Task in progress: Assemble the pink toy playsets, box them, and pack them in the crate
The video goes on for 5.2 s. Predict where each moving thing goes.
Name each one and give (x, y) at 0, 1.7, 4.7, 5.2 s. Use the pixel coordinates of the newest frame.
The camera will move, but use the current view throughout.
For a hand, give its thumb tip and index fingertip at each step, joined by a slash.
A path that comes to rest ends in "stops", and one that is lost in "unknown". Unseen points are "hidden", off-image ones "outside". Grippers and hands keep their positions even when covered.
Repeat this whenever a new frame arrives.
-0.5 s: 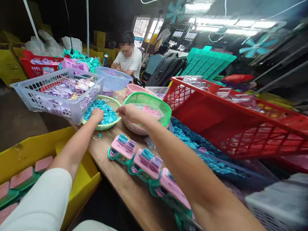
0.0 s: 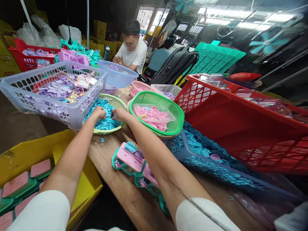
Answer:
left hand: (107, 113)/(107, 111) (107, 105)/(107, 107) (112, 100)/(112, 101) outside
right hand: (114, 119)/(111, 118) (111, 105)/(108, 104) (136, 116)/(138, 117) outside

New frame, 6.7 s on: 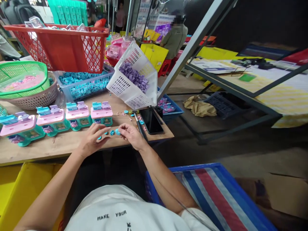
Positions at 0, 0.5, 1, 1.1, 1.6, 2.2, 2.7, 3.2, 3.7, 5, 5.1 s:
small blue plastic disc: (117, 132) (106, 111) (106, 111) (107, 111) (107, 114) (107, 114) (107, 114) hidden hidden hidden hidden
round blue plastic lid: hidden hidden hidden hidden hidden (100, 130) (107, 109) (108, 111) stops
left hand: (107, 136)/(110, 129) (105, 112)/(107, 112) (103, 116)/(108, 112) (103, 117)/(109, 112) (100, 138)/(106, 131) (99, 129)/(100, 130) (104, 107)/(106, 109) (104, 110)/(108, 109) (104, 116)/(108, 114) (82, 114)/(84, 114) (82, 114)/(84, 115)
right hand: (116, 130)/(118, 131) (108, 114)/(105, 112) (108, 112)/(107, 113) (108, 112)/(108, 114) (109, 119)/(108, 117) (102, 132)/(98, 130) (109, 110)/(107, 111) (108, 109)/(106, 110) (108, 113)/(106, 114) (84, 115)/(85, 115) (84, 115)/(85, 116)

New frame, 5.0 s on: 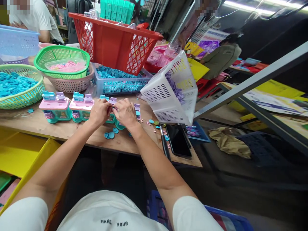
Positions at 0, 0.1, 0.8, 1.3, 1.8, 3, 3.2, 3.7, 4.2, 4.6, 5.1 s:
small blue plastic disc: hidden hidden hidden hidden (104, 116) (87, 113) (86, 108) (86, 104) (88, 107) stops
small blue plastic disc: (130, 135) (130, 135) (130, 135) (130, 135) (130, 135) (130, 135) (130, 135) (130, 135) (142, 140) (87, 121) (60, 109)
left hand: (110, 107)/(111, 108) (110, 107)/(111, 108) (112, 113)/(113, 111) (121, 128)/(123, 126) (108, 116)/(107, 117) (88, 110)/(90, 108) (79, 106)/(84, 101) (82, 115)/(90, 109) (127, 140)/(129, 138) (90, 122)/(89, 121) (55, 110)/(60, 107)
right hand: (112, 109)/(112, 109) (113, 109)/(112, 110) (115, 112)/(113, 111) (131, 133)/(129, 134) (107, 115)/(103, 116) (88, 114)/(85, 114) (88, 106)/(87, 108) (87, 104)/(87, 106) (140, 138)/(138, 136) (89, 122)/(86, 119) (61, 107)/(62, 108)

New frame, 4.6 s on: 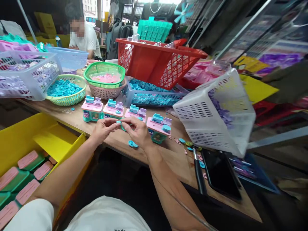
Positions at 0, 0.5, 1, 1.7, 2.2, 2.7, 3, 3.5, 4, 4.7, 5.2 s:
small blue plastic disc: (119, 122) (96, 108) (96, 106) stops
round blue plastic lid: hidden hidden hidden (153, 143) (144, 122) (142, 115) (142, 115) stops
round blue plastic lid: hidden hidden hidden hidden (137, 142) (137, 142) (137, 142) (137, 142) (137, 142) (138, 133) (138, 127)
left hand: (123, 124)/(120, 122) (93, 108)/(96, 106) (93, 111)/(98, 106) (148, 145)/(153, 144) (145, 118)/(138, 125) (135, 117)/(141, 111) (134, 119)/(141, 111) (133, 120)/(143, 112) (132, 120)/(143, 112) (128, 129)/(138, 120) (134, 123)/(138, 118)
right hand: (121, 123)/(119, 121) (97, 106)/(97, 108) (99, 110)/(99, 106) (152, 142)/(152, 147) (146, 124)/(140, 121) (143, 114)/(141, 113) (144, 114)/(141, 114) (143, 115)/(142, 116) (144, 115)/(143, 115) (137, 145)/(131, 143) (137, 125)/(139, 125)

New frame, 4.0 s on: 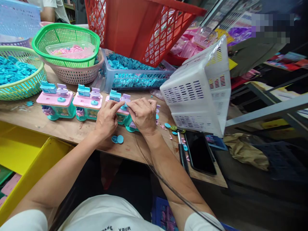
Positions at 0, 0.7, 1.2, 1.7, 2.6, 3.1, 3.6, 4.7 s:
round blue plastic lid: (120, 139) (120, 130) (120, 123) (92, 102) (93, 105) stops
round blue plastic lid: (115, 139) (115, 139) (115, 139) (115, 139) (115, 139) (115, 139) (110, 133) (64, 102)
left hand: (112, 114)/(125, 103) (107, 128)/(118, 115) (114, 119)/(119, 112) (84, 101)/(90, 95) (85, 109)/(94, 100) (84, 110)/(92, 101) (106, 142)/(112, 133) (53, 104)/(59, 97)
right hand: (126, 106)/(125, 106) (120, 145)/(114, 143) (118, 122)/(120, 121) (94, 101)/(91, 98) (94, 104)/(91, 105) (95, 109)/(90, 105) (110, 136)/(108, 134) (64, 97)/(63, 97)

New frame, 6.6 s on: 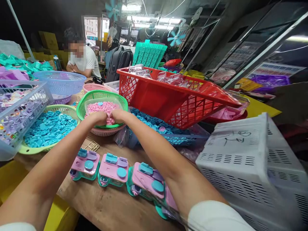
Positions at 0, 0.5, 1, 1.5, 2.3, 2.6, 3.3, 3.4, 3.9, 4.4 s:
handful of pink plastic parts: hidden hidden (106, 117) (112, 117) (113, 114) (107, 107) (93, 111) (93, 111) (93, 111) (116, 127)
left hand: (105, 122)/(106, 122) (103, 119)/(107, 117) (101, 122)/(108, 116) (114, 120)/(112, 115) (114, 109)/(113, 111) (103, 93)/(108, 100) (93, 101)/(93, 102) (94, 101)/(94, 103) (92, 102)/(95, 102) (121, 126)/(130, 117)
right hand: (115, 123)/(112, 123) (113, 119)/(117, 116) (116, 116)/(117, 112) (114, 118)/(116, 113) (115, 116)/(117, 112) (105, 107)/(108, 106) (105, 110)/(106, 108) (104, 108)/(106, 106) (110, 101)/(109, 101) (149, 113)/(143, 127)

